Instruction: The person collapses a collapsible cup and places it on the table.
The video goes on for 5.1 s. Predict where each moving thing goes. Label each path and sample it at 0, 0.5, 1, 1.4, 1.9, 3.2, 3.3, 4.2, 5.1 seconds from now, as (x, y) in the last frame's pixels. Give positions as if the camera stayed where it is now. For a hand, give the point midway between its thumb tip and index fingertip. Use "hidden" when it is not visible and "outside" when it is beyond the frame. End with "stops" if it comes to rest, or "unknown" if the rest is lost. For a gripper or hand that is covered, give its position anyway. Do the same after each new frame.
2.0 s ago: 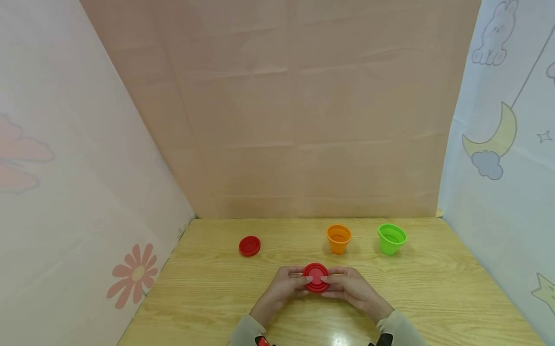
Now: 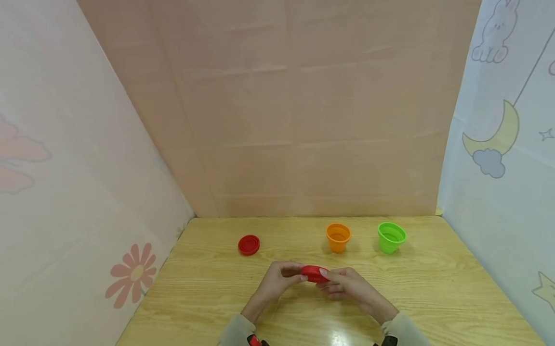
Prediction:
red collapsible cup: (316, 274) (313, 276) (312, 276) (311, 275) (302, 267) (293, 245) stops
left hand: (312, 278) (311, 277) (308, 275) (306, 274) (296, 265) (288, 247) (287, 247) (302, 236) (335, 236)
right hand: (325, 280) (327, 275) (325, 278) (325, 278) (315, 268) (305, 246) (305, 246) (321, 243) (351, 238)

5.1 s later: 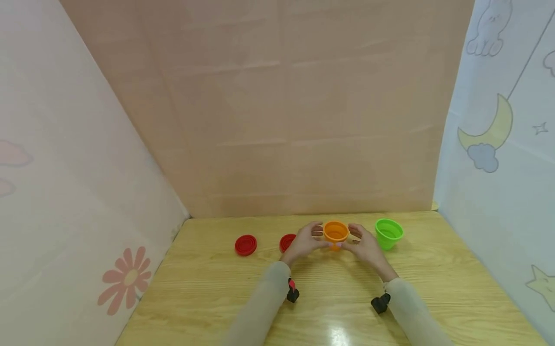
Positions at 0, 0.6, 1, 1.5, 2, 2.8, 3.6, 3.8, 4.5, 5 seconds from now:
orange collapsible cup: (336, 235) (336, 236) (332, 238) (323, 250) (310, 269) (309, 275) (309, 277) (309, 275) stops
left hand: (333, 234) (338, 236) (335, 239) (324, 252) (311, 271) (310, 270) (309, 277) (306, 276) (306, 270) (307, 272)
right hand: (349, 235) (345, 238) (343, 241) (334, 255) (323, 274) (324, 267) (319, 267) (320, 266) (324, 270) (325, 271)

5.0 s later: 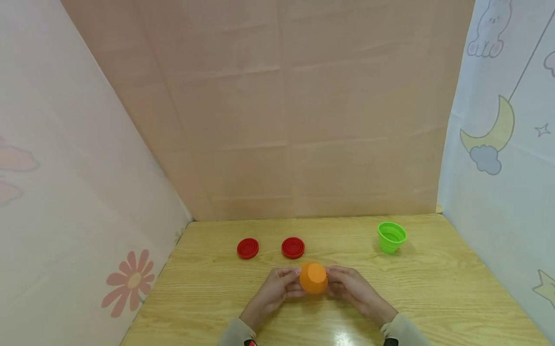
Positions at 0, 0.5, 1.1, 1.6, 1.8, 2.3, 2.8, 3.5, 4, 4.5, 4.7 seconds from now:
orange collapsible cup: (314, 277) (314, 278) (312, 280) (315, 283) (315, 284) (315, 288) (312, 288) (309, 281) (310, 280) (314, 278) (316, 277)
left hand: (308, 275) (309, 277) (311, 278) (314, 279) (314, 279) (315, 288) (312, 287) (308, 278) (309, 277) (311, 281) (313, 280)
right hand: (326, 274) (325, 277) (324, 278) (327, 282) (327, 283) (326, 287) (322, 283) (322, 280) (323, 277) (325, 276) (327, 276)

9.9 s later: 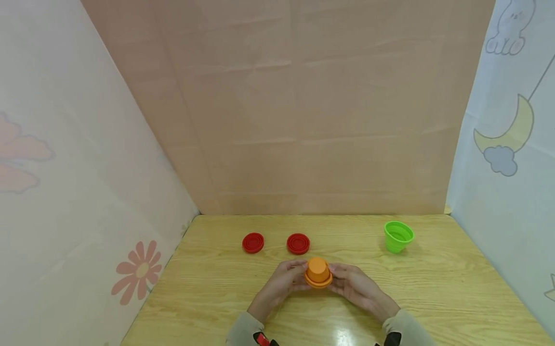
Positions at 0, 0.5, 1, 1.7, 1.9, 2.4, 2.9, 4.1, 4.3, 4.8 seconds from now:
right hand: (331, 271) (331, 274) (327, 275) (328, 281) (329, 279) (330, 274) (325, 274) (327, 277) stops

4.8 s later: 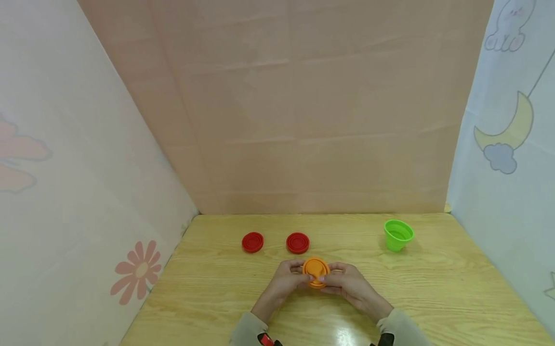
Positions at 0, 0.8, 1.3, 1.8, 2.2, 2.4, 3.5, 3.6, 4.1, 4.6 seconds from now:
right hand: (325, 277) (330, 277) (328, 279) (329, 276) (329, 273) (328, 271) (333, 272) (333, 272) (332, 273) (336, 266)

